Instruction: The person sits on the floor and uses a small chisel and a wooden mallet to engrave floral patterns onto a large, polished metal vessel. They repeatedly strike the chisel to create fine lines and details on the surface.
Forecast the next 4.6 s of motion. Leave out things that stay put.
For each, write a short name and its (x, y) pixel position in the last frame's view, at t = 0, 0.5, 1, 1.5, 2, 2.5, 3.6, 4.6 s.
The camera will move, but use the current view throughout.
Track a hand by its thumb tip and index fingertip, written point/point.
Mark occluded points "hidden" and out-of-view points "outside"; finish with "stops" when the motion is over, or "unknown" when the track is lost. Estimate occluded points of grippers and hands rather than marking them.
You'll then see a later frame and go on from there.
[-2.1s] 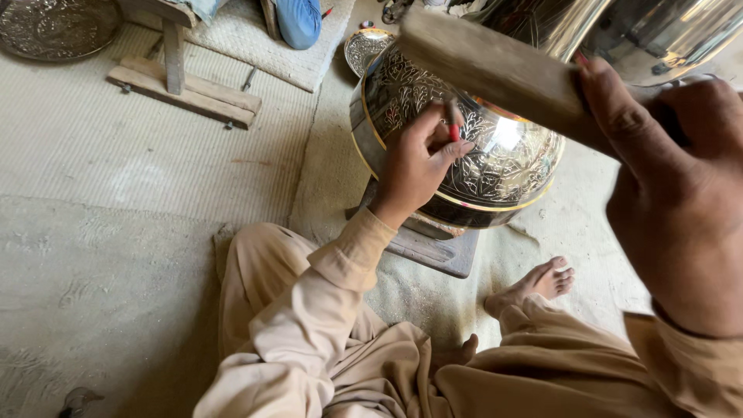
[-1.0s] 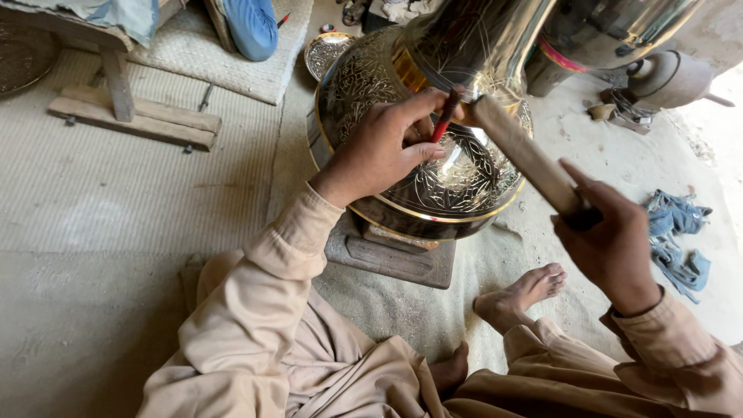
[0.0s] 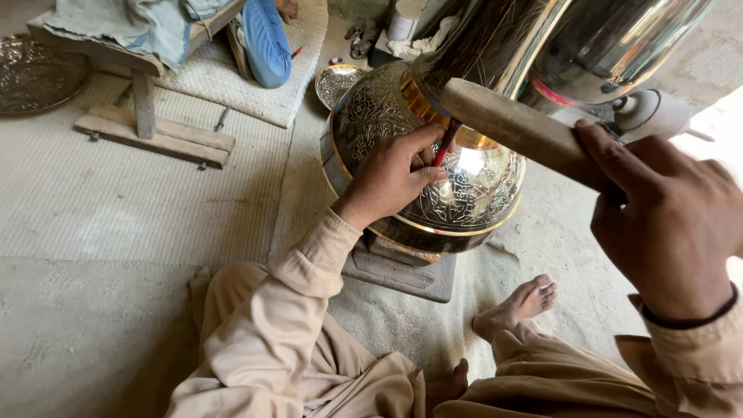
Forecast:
small chisel with red band: (445, 147) (424, 152) (382, 189) (411, 170) (430, 174) (420, 172) (412, 174) hidden
flat wooden mallet stick: (586, 160) (602, 166) (543, 192) (567, 191) (561, 180) (544, 166) (579, 185) (506, 213)
left hand: (449, 173)/(450, 147) (436, 166)/(430, 147) (410, 189)/(385, 182) (429, 177)/(415, 173) (443, 189)/(434, 175) (435, 186)/(423, 179) (430, 182)/(415, 178) (413, 202)/(401, 207)
right hand: (613, 166)/(593, 130) (606, 166)/(580, 135) (518, 180)/(482, 151) (527, 165)/(499, 130) (577, 177)/(545, 136) (566, 164)/(536, 137) (534, 164)/(501, 126) (421, 219)/(390, 180)

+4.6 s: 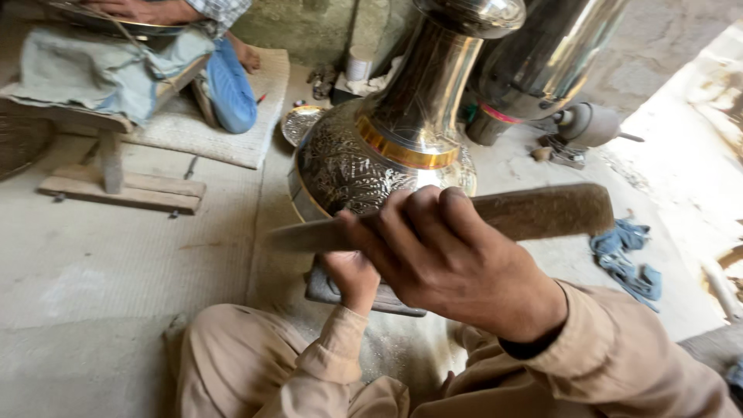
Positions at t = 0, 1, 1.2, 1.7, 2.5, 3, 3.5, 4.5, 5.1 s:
flat wooden mallet stick: (447, 223) (466, 193) (476, 213) (491, 199) (491, 194) (479, 185) (507, 201) (456, 223) (492, 207)
left hand: (378, 225)/(368, 231) (377, 215)/(364, 203) (381, 216)/(367, 197) (382, 215)/(371, 199) (382, 212)/(368, 191) (386, 214)/(376, 201) (385, 210)/(372, 212) (374, 229)/(357, 222) (383, 219)/(372, 210)
right hand: (377, 236)/(345, 205) (452, 234)/(454, 190) (472, 243)/(466, 177) (480, 217)/(483, 153) (476, 219)/(486, 154) (494, 185)/(454, 161) (478, 194)/(435, 161) (394, 236)/(353, 198) (442, 214)/(413, 180)

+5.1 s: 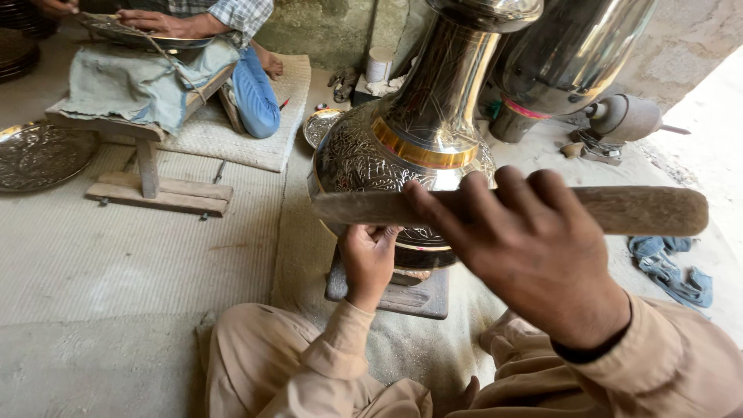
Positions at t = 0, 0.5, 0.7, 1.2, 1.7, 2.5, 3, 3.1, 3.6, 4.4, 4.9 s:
small chisel with red band: hidden (423, 209) (441, 215) (443, 219) (394, 202) (387, 210) (262, 235) (260, 255) (273, 256) (268, 261) (270, 263)
flat wooden mallet stick: (511, 209) (522, 197) (537, 217) (541, 221) (517, 188) (475, 190) (531, 198) (472, 216) (619, 279) hidden hidden
left hand: (401, 221)/(390, 213) (430, 225)/(429, 209) (436, 230)/(448, 205) (435, 232)/(455, 209) (410, 216)/(403, 196) (405, 214)/(392, 214) (278, 232)/(265, 231) (276, 247)/(263, 244) (287, 255)/(280, 250) (284, 261)/(277, 256) (287, 264)/(282, 258)
right hand: (458, 217)/(427, 184) (537, 209)/(511, 176) (532, 231)/(534, 183) (539, 231)/(538, 190) (529, 206)/(513, 152) (499, 199)/(445, 155) (536, 225)/(524, 168) (501, 247)/(494, 178) (579, 286)/(598, 278) (592, 243)/(609, 215) (533, 229)/(555, 180)

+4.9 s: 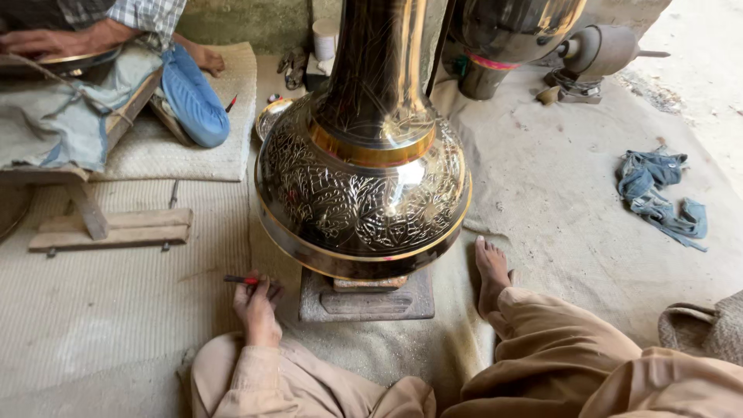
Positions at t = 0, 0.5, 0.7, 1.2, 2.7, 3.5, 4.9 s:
small chisel with red band: (247, 280) (251, 281) (248, 280) (252, 283) (332, 246) hidden hidden
flat wooden mallet stick: hidden hidden hidden hidden (414, 280) (468, 245) (458, 252)
left hand: (265, 277)/(259, 272) (266, 277)/(259, 272) (267, 277)/(254, 273) (270, 276)/(249, 270) (356, 244)/(327, 247) (358, 233)/(345, 226) (355, 231)/(348, 229)
right hand: (504, 218)/(524, 148) (682, 138)/(624, 150) outside/(707, 186) (559, 274)/(565, 271) (386, 281)/(313, 273) (457, 242)/(393, 215) (451, 262)/(384, 223)

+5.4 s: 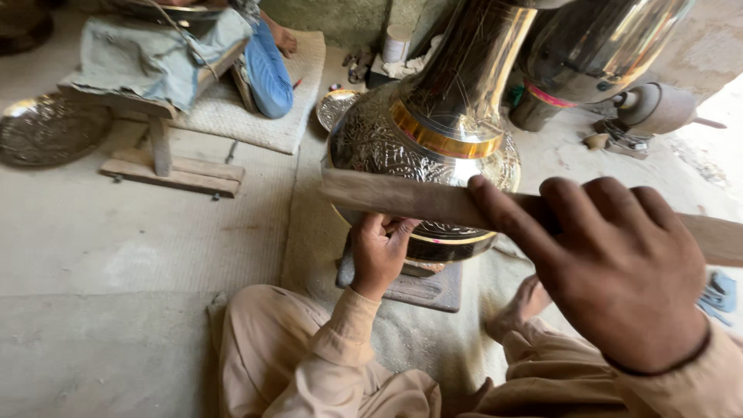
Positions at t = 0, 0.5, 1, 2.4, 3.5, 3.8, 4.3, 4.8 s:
flat wooden mallet stick: (546, 216) (548, 238) (544, 242) (531, 258) (520, 221) (555, 240) (514, 253) (469, 268)
left hand: (416, 220)/(410, 212) (408, 224)/(404, 217) (409, 223)/(400, 215) (411, 228)/(396, 231) (420, 231)/(415, 225) (418, 229)/(411, 220) (413, 237)/(402, 230) (415, 246)/(402, 238)
right hand: (529, 223)/(489, 179) (501, 239)/(452, 201) (469, 250)/(441, 208) (459, 278)/(419, 240) (521, 227)/(473, 195) (509, 238)/(465, 214) (487, 252)/(444, 223) (462, 269)/(416, 250)

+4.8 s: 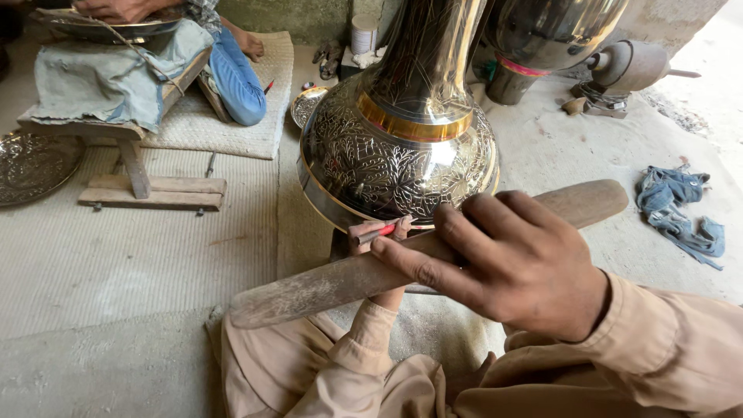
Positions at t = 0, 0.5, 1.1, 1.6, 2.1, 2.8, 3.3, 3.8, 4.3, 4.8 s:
small chisel with red band: (382, 231) (382, 223) (411, 213) (441, 202) (456, 208) (383, 204) hidden hidden hidden (332, 195)
flat wooden mallet stick: (435, 252) (464, 227) (543, 186) (532, 200) (548, 208) (529, 182) (521, 201) (493, 205) (513, 214) (443, 186)
left hand: (397, 233)/(383, 227) (399, 225)/(378, 219) (416, 207)/(412, 197) (440, 215)/(462, 190) (450, 221)/(470, 204) (403, 209)/(390, 197) (396, 214)/(385, 207) (396, 212)/(393, 215) (399, 213)/(392, 213) (358, 196)/(334, 186)
right hand: (431, 254)/(377, 242) (471, 227)/(416, 204) (541, 180)/(502, 155) (548, 210)/(547, 177) (539, 217)/(552, 201) (527, 201)/(538, 172) (499, 196)/(499, 167) (475, 193)/(472, 167) (478, 208)/(480, 173) (479, 241)/(478, 226)

